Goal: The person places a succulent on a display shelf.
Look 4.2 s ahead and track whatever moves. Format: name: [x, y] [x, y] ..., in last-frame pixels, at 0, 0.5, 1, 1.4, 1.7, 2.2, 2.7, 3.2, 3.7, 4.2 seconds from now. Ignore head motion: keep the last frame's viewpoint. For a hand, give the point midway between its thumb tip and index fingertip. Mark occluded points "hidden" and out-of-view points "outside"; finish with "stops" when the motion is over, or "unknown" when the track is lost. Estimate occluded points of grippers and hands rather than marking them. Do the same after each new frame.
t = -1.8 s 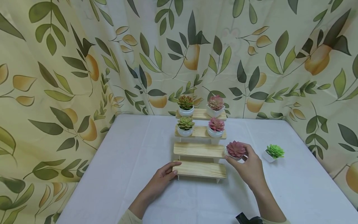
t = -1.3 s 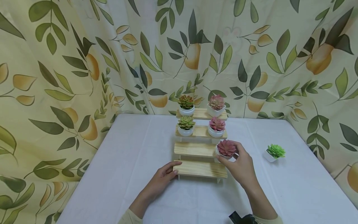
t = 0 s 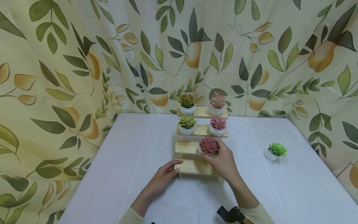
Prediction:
dark red succulent in white pot: [208, 147] [202, 146] [192, 145] [188, 145] stops
right hand: [209, 146] [204, 145] [195, 145] [191, 145] [190, 144] [191, 144] [195, 145] [206, 149] [224, 151] [233, 151]

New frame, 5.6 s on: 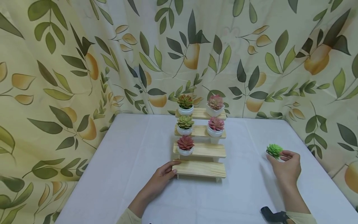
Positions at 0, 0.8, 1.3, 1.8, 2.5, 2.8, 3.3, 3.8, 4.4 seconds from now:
bright green succulent in white pot: [274, 152] [276, 153] [276, 153] [270, 151] [257, 148] [254, 147] [245, 148] [236, 148] [222, 146]
right hand: [281, 153] [283, 152] [282, 153] [276, 151] [263, 147] [259, 146] [249, 147] [239, 146] [225, 146]

